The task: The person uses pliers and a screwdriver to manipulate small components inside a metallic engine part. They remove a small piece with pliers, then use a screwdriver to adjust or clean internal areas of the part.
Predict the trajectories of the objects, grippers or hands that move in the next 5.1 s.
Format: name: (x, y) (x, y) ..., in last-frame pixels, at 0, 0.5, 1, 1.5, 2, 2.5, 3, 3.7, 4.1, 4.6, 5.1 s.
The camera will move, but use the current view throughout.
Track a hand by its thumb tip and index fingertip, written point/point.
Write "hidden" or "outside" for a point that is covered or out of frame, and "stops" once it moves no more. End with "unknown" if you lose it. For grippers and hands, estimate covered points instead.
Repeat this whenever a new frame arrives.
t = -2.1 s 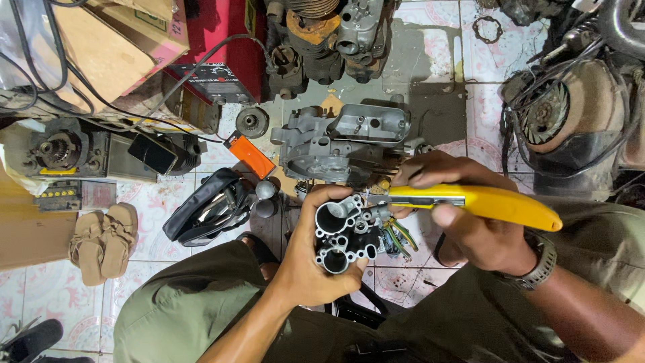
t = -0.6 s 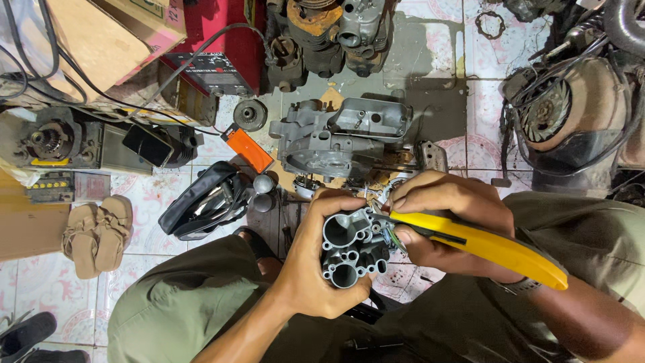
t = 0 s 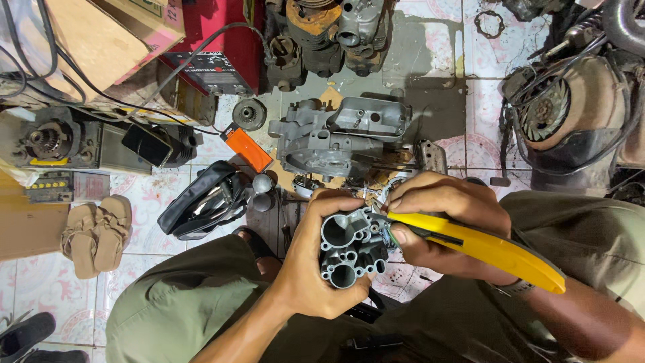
yellow utility knife: (474, 243) (472, 246) (475, 249) (479, 254) (477, 253) (481, 250) (479, 255) (481, 249) (485, 250) (483, 260) (484, 265)
right hand: (395, 237)/(396, 212) (394, 240)/(394, 214) (394, 239)/(396, 216) (397, 247)/(398, 217) (397, 249)/(394, 221) (400, 246)/(400, 217) (397, 249)/(395, 223) (397, 245)/(399, 223) (400, 253)/(398, 228) (402, 256)/(403, 230) (401, 256)/(400, 233)

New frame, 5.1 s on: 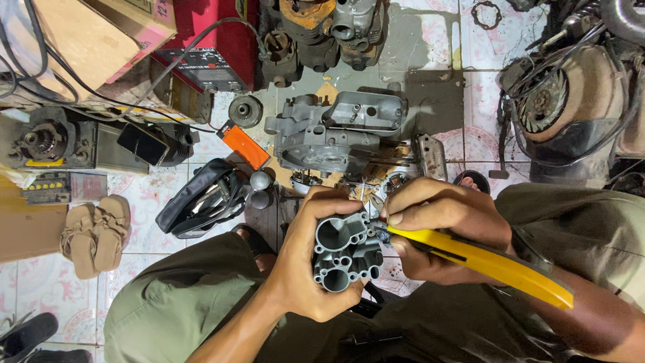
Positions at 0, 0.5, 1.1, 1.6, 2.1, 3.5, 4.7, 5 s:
right hand: (395, 250)/(394, 226) (396, 254)/(395, 228) (396, 258)/(393, 231) (396, 255)/(395, 228) (393, 252)/(392, 226) (396, 259)/(387, 230) (395, 264)/(388, 239) (389, 264)/(382, 239)

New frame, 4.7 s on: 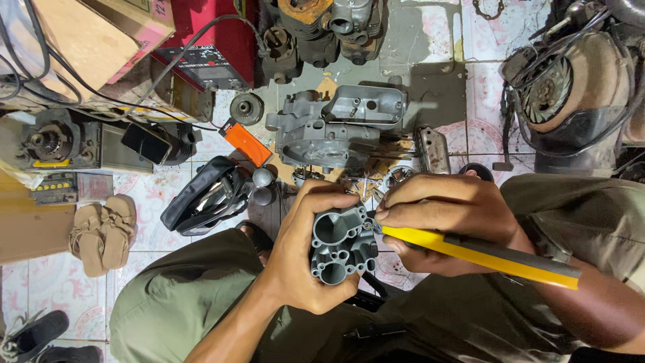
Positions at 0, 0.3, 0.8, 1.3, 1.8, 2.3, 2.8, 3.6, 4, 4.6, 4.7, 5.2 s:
yellow utility knife: (475, 254) (470, 254) (469, 267) (464, 277) (466, 277) (457, 277) (456, 278) (453, 287) stops
right hand: (391, 252)/(383, 228) (385, 252)/(378, 228) (383, 249)/(394, 232) (383, 255)/(393, 236) (380, 258)/(390, 237) (376, 256)/(387, 238) (377, 259)/(386, 238) (378, 271)/(384, 244) (381, 270)/(383, 246) (373, 275)/(378, 252) stops

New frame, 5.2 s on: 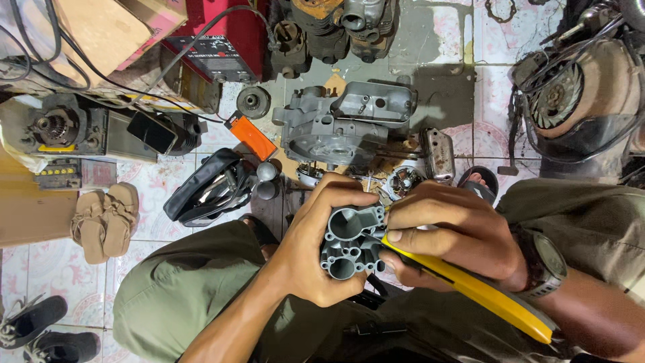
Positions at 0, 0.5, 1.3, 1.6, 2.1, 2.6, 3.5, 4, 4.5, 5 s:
gray metal carburetor body: (352, 241) (352, 242) (352, 241) (351, 242) (352, 242) (353, 243) (372, 295) (375, 310) (377, 307) (389, 302)
yellow utility knife: (464, 282) (464, 284) (464, 283) (465, 284) (464, 284) (464, 286) outside outside outside outside
left hand: (360, 272)/(372, 204) (359, 274)/(371, 206) (360, 274)/(372, 204) (358, 274)/(372, 206) (361, 276)/(372, 206) (360, 273)/(373, 207) (381, 358)/(369, 263) outside/(364, 276) (349, 335)/(379, 261) (364, 305)/(396, 257)
right hand: (384, 267)/(390, 242) (385, 267)/(389, 244) (385, 267)/(392, 246) (385, 270)/(390, 245) (383, 269)/(387, 248) (383, 268)/(389, 246) (418, 336)/(433, 319) (411, 344)/(431, 336) outside/(431, 360) (436, 354)/(466, 351)

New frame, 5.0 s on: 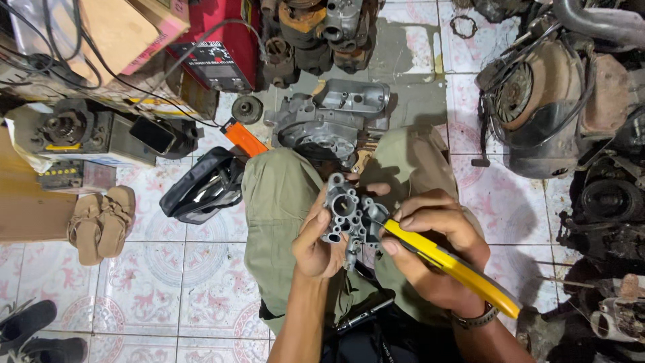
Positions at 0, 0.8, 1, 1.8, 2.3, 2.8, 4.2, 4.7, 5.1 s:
left hand: (329, 215)/(358, 183) (311, 198)/(377, 184) (312, 198)/(374, 187) (315, 200)/(376, 208) (319, 202)/(376, 207) (319, 201)/(380, 210) stops
right hand: (387, 243)/(408, 230) (389, 230)/(398, 217) (384, 234)/(393, 217) (388, 240)/(397, 225) (395, 237)/(402, 225) (396, 242)/(405, 226) (398, 249)/(406, 234) stops

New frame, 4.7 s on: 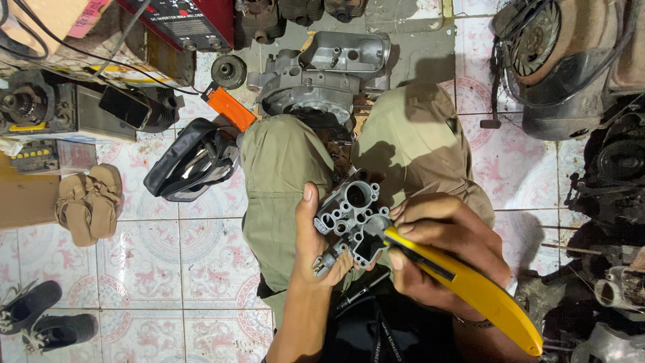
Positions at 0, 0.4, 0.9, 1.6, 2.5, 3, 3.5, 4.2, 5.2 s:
left hand: (311, 192)/(376, 196) (309, 192)/(378, 198) (310, 191)/(386, 186) (313, 192)/(382, 196) (313, 192)/(375, 203) (314, 190)/(382, 194) (316, 191)/(376, 202) stops
right hand: (395, 260)/(404, 238) (395, 258)/(404, 235) (395, 256)/(406, 235) (394, 258)/(406, 237) (394, 261)/(401, 239) (394, 268)/(400, 242) (389, 271)/(398, 245) (389, 275)/(398, 247) (386, 282)/(393, 259)

